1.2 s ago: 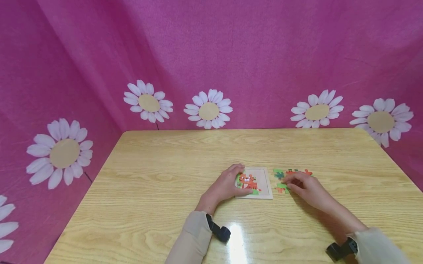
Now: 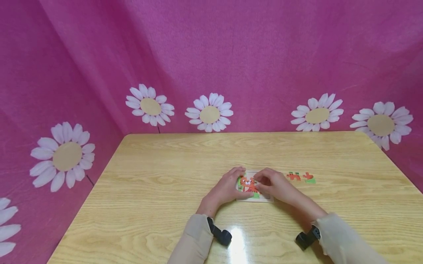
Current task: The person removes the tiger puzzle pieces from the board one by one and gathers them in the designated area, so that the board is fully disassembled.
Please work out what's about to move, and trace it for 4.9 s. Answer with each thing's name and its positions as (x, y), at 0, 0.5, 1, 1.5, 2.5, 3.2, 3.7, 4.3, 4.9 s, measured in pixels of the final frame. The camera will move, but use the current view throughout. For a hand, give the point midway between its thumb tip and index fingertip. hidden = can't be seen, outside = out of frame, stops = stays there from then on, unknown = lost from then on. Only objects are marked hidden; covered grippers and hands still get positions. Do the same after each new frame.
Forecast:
orange tiger face puzzle piece: (252, 186) (252, 185) (252, 184) (253, 184) (260, 184) (272, 185) (280, 187) (290, 188) (299, 190)
right hand: (255, 180) (253, 179) (254, 178) (254, 178) (262, 176) (273, 178) (281, 180) (291, 181) (299, 182)

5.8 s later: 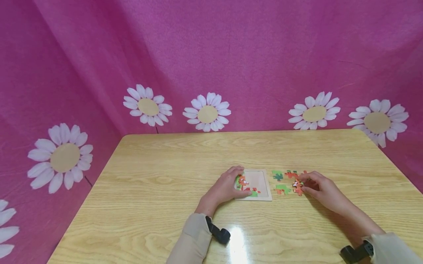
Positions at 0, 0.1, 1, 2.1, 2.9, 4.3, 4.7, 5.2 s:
right hand: (298, 181) (298, 181) (297, 182) (268, 185) (256, 190) (258, 188) (258, 187) (262, 186)

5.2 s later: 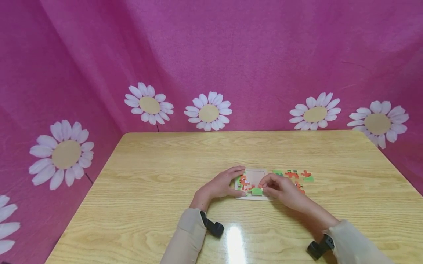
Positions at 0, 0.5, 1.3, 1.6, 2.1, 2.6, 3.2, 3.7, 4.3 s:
green and orange edge puzzle piece: (257, 191) (264, 190) (277, 190) (283, 190) (291, 190) (302, 190) (311, 189) (314, 189) (315, 190)
right hand: (262, 185) (269, 184) (282, 184) (287, 184) (296, 184) (305, 183) (314, 182) stops

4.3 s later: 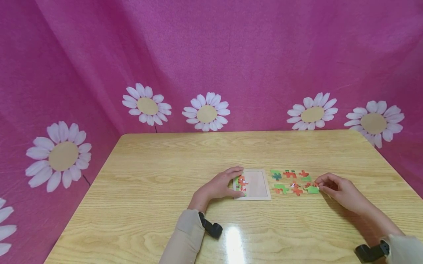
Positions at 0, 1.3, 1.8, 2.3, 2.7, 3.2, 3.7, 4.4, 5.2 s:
right hand: (315, 182) (304, 180) (278, 179) (259, 176) (249, 173) (245, 172) stops

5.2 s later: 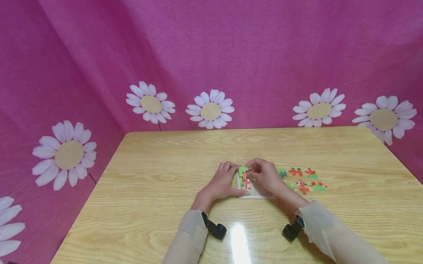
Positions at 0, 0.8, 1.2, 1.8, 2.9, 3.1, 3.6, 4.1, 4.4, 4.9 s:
green corner puzzle piece: (243, 172) (251, 176) (259, 180) (273, 188) (289, 200) (288, 201) (289, 201) (290, 202) (289, 203) (291, 208)
right hand: (248, 169) (255, 173) (263, 176) (277, 185) (292, 196) (293, 196) (292, 197) (292, 197) (291, 197) (277, 188)

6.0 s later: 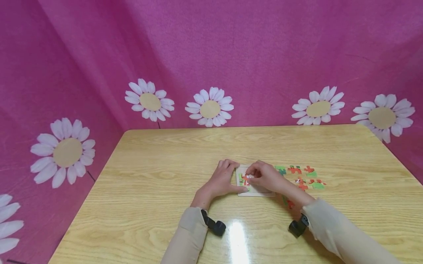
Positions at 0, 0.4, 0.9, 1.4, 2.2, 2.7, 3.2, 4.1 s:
green, orange and white puzzle piece: (245, 178) (245, 177) (246, 177) (245, 177) (252, 177) (262, 180) (275, 184) (291, 191)
right hand: (249, 175) (248, 174) (249, 174) (249, 174) (257, 174) (266, 177) (278, 181) (295, 188)

